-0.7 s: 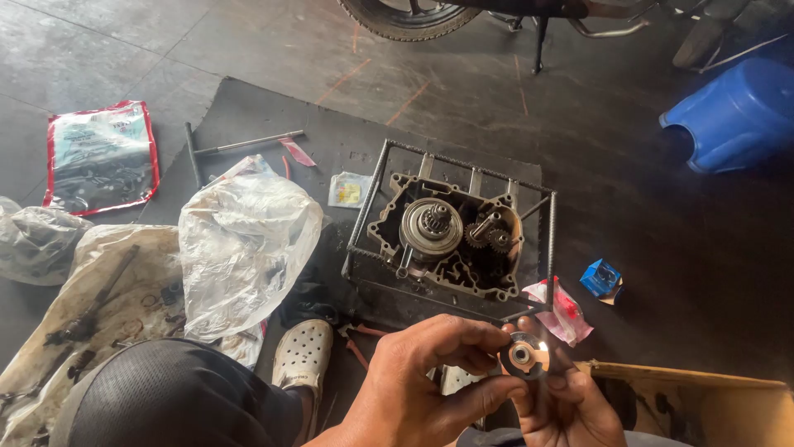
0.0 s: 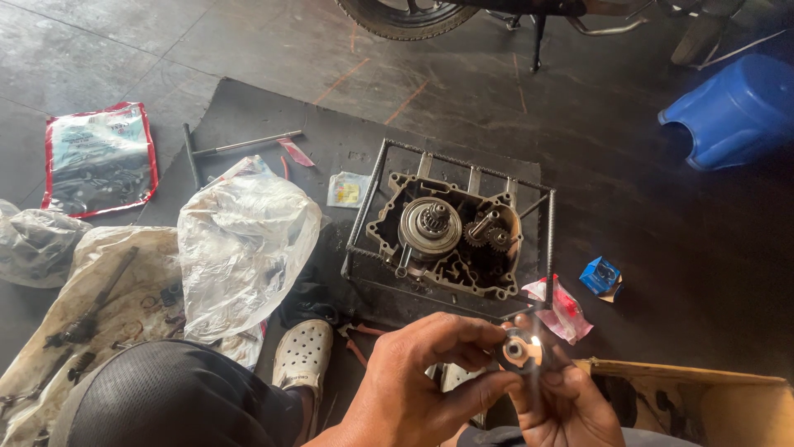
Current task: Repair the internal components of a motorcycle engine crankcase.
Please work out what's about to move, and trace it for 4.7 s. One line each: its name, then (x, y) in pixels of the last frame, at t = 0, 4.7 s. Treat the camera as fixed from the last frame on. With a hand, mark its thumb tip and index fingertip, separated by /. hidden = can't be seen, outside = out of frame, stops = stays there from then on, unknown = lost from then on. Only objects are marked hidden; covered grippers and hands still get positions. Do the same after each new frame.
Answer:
grooved cylindrical gear shift drum: (520, 351) (497, 249)
left hand: (509, 384)/(497, 335) (455, 387)/(435, 387)
right hand: (570, 364)/(526, 327) (478, 261)/(499, 230)

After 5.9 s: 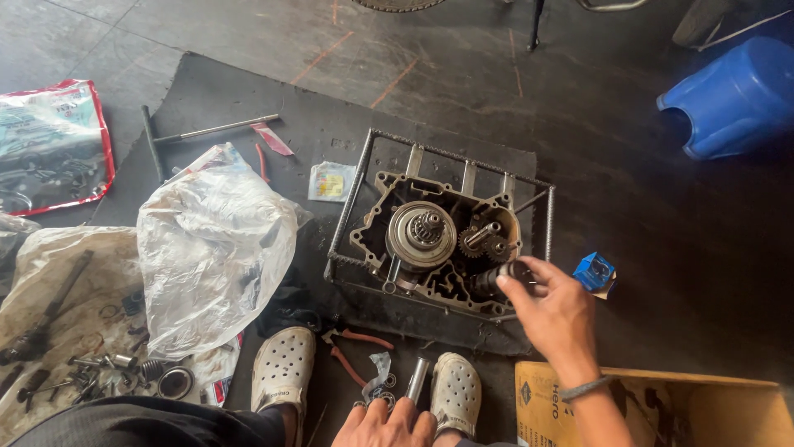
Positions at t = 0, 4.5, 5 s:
grooved cylindrical gear shift drum: (502, 279) (566, 281) (523, 314)
right hand: (505, 281)/(523, 262) (577, 290)/(598, 277) (533, 323)/(550, 313)

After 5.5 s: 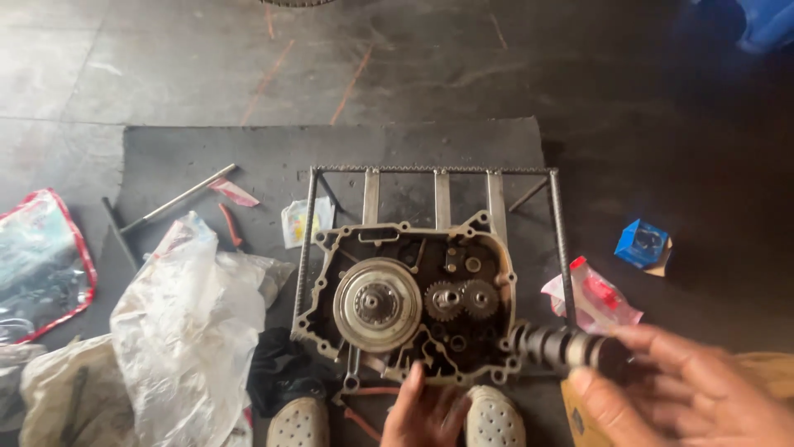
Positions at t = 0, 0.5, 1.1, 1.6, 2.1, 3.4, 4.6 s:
grooved cylindrical gear shift drum: (568, 349) (577, 354) (567, 360) (536, 354) (499, 348) (499, 347) (505, 335)
right hand: (594, 381)/(619, 337) (619, 424)/(645, 366) (589, 411)/(614, 356) (542, 395)/(570, 350) (487, 387)/(514, 348) (460, 406)/(483, 358) (518, 378)/(502, 328)

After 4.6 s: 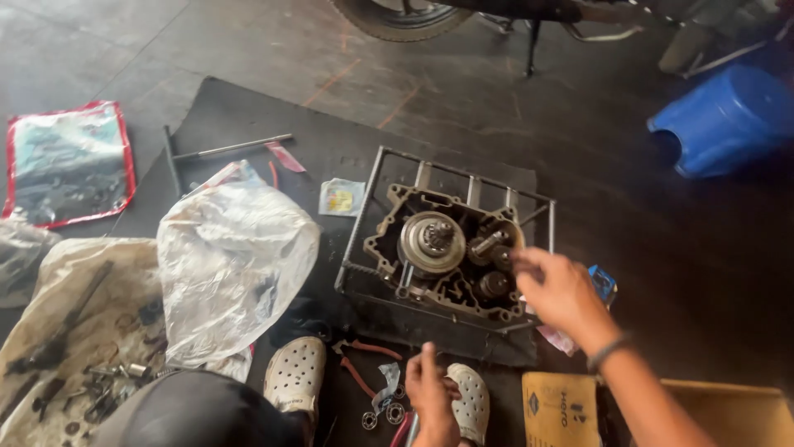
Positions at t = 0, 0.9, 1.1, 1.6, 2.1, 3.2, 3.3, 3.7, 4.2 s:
left hand: (426, 341)/(434, 353) (474, 285)/(454, 262) (471, 286)/(455, 263) (457, 278)/(450, 266) (459, 281)/(453, 271) (458, 281)/(450, 270) (459, 280)/(448, 269) (450, 275)/(440, 262) (451, 285)/(441, 267)
right hand: (523, 273)/(515, 250) (461, 185)/(451, 217) (455, 192)/(448, 218) (450, 189)/(445, 217) (444, 192)/(443, 215) (452, 215)/(440, 218) stops

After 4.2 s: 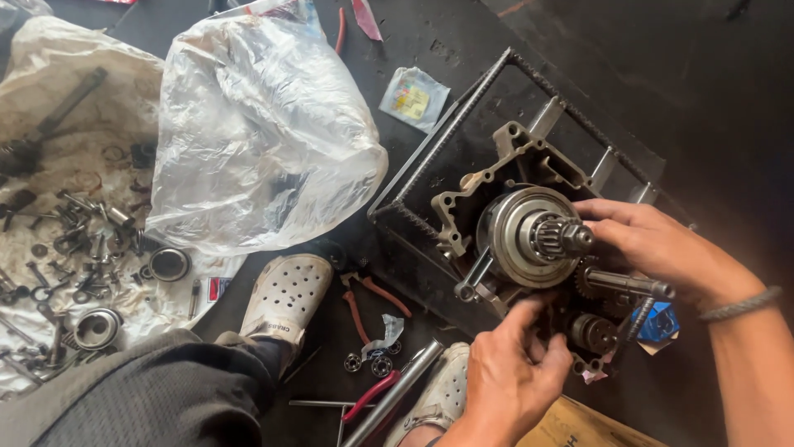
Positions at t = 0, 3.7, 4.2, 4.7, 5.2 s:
short steel pin: hidden hidden (472, 420) (691, 412) hidden
left hand: (560, 343)/(550, 301) (202, 298)/(186, 295) outside/(504, 348) (581, 374)/(754, 276) (591, 311)/(628, 262)

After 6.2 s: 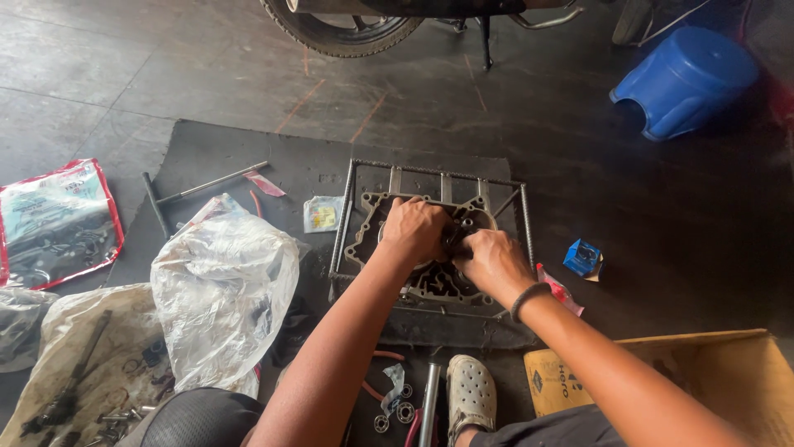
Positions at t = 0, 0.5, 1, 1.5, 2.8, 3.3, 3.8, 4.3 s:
left hand: (443, 256)/(437, 232) (446, 267)/(442, 234) (449, 260)/(452, 228) (446, 256)/(454, 233) (466, 254)/(475, 222) (426, 250)/(479, 190) (193, 388)/(182, 382) (233, 433)/(233, 435)
right hand: (456, 258)/(455, 248) (449, 263)/(455, 252) (449, 261)/(465, 256) (448, 262)/(464, 258) (544, 250)/(545, 234) (538, 256)/(541, 237) unknown

